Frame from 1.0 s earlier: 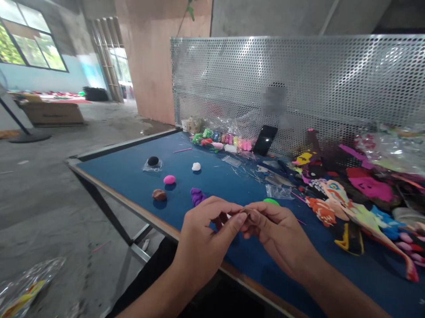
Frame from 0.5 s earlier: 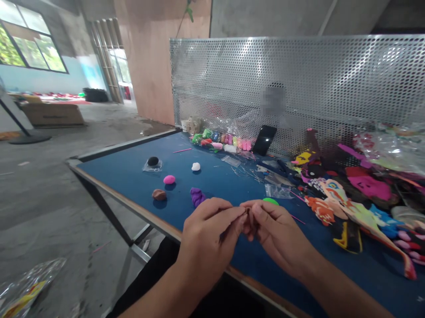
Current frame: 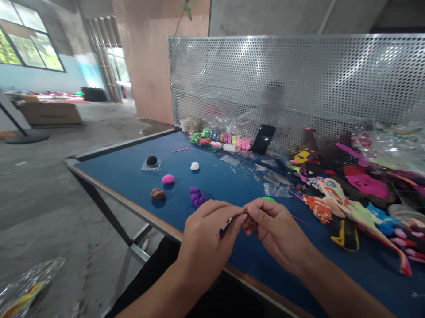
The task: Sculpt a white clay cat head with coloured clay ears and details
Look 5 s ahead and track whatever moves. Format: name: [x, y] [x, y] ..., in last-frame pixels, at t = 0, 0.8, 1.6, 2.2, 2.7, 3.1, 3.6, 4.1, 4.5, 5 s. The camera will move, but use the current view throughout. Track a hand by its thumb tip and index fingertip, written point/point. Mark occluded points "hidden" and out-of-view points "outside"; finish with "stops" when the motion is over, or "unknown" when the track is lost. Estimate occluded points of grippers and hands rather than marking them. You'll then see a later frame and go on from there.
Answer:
left hand: [241, 215]/[247, 215] [238, 214]/[246, 209] [236, 219]/[241, 226] [246, 223]/[253, 216] [237, 217]/[244, 220] [242, 220]/[249, 213] [233, 215]/[239, 214] [244, 220]/[246, 217] [238, 219]/[244, 217] [239, 218]/[245, 209]
right hand: [248, 208]/[247, 215] [245, 211]/[243, 203] [244, 219]/[236, 210] [251, 208]/[245, 216] [244, 209]/[242, 209] [249, 208]/[240, 210] [248, 205]/[254, 206] [246, 215]/[249, 208] [248, 203]/[247, 206] [246, 211]/[238, 224]

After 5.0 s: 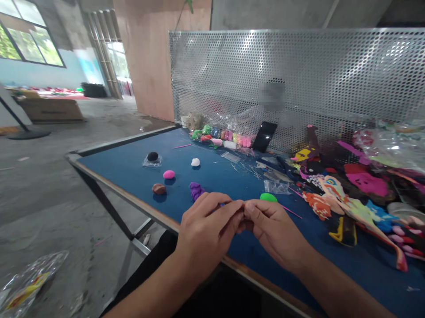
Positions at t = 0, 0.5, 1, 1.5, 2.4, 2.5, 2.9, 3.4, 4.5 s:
thin stick wrapped in brown clay: [243, 208] [243, 212] [232, 226] [227, 240] [224, 242] [227, 240] [230, 239] [234, 234] [233, 231]
left hand: [237, 212]/[244, 203] [245, 218]/[250, 211] [219, 238]/[238, 226] [219, 241]/[231, 236] [229, 245]/[226, 243] [229, 244]/[228, 240] [223, 240]/[228, 240] [231, 243]/[236, 235] [228, 239]/[235, 232]
right hand: [245, 204]/[237, 218] [244, 208]/[245, 214] [227, 234]/[230, 229] [230, 244]/[233, 242] [224, 248]/[223, 238] [229, 243]/[234, 234] [238, 233]/[244, 238] [237, 230]/[239, 232] [233, 232]/[237, 234]

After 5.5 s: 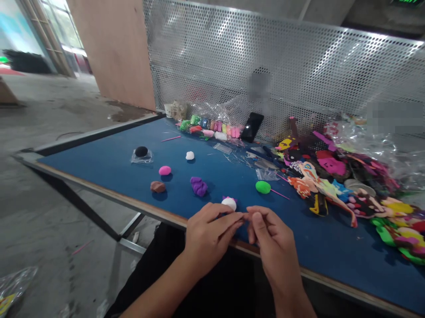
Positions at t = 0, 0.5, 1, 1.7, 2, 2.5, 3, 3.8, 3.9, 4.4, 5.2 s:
left hand: [237, 222]/[244, 215] [231, 220]/[236, 216] [237, 221]/[241, 218] [233, 223]/[236, 222] [238, 224]/[242, 215] [234, 222]/[240, 220] [237, 223]/[241, 219] [234, 220]/[240, 215] [235, 220]/[243, 213] [236, 221]/[239, 221] [241, 224]/[241, 222]
right hand: [251, 213]/[246, 211] [250, 211]/[253, 211] [239, 218]/[245, 211] [250, 206]/[255, 211] [240, 211]/[237, 216] [244, 213]/[253, 212] [243, 214]/[244, 213] [248, 208]/[252, 208] [243, 210]/[244, 206] [242, 218]/[244, 206] [244, 219]/[246, 215]

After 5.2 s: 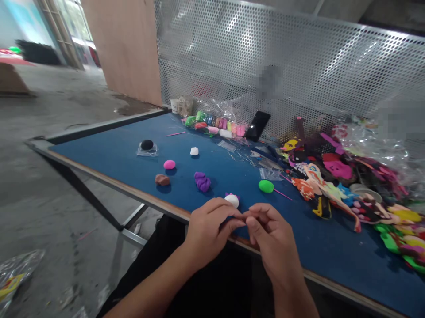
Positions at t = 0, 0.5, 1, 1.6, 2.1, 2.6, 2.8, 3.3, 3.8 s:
left hand: [243, 220]/[243, 219] [241, 223]/[243, 220] [245, 229]/[245, 224] [244, 222]/[245, 216] [245, 228]/[245, 215] [242, 221]/[242, 209] [244, 220]/[244, 207] [236, 214]/[241, 211] [241, 221]/[236, 226]
right hand: [246, 215]/[249, 212] [251, 210]/[253, 213] [243, 222]/[247, 211] [249, 215]/[252, 210] [250, 216]/[255, 207] [250, 212]/[256, 204] [255, 211]/[254, 202] [252, 212]/[251, 203] [239, 229]/[234, 220]

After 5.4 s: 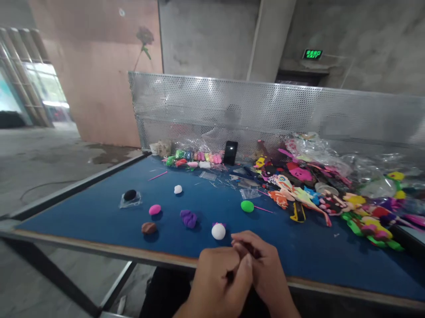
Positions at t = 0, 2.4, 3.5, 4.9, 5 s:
left hand: [250, 260]/[231, 290] outside/[217, 293] [225, 252]/[234, 243] [231, 255]/[230, 243] [230, 255]/[232, 247]
right hand: [235, 244]/[230, 241] outside/[230, 317] [239, 249]/[231, 248] [232, 255]/[227, 254] [231, 256]/[229, 253]

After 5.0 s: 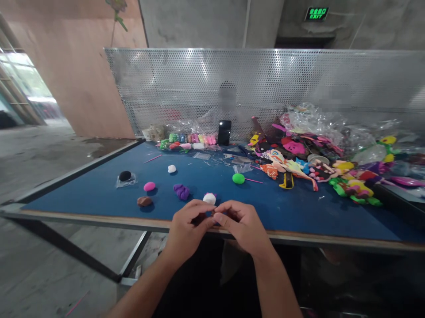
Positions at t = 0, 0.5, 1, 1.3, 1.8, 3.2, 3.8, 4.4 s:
right hand: [215, 215]/[215, 214] [222, 201]/[223, 202] [216, 210]/[219, 209] [216, 211]/[223, 210] [217, 207]/[211, 210] [213, 215]/[219, 206] [219, 202]/[221, 201] [215, 211]/[222, 202]

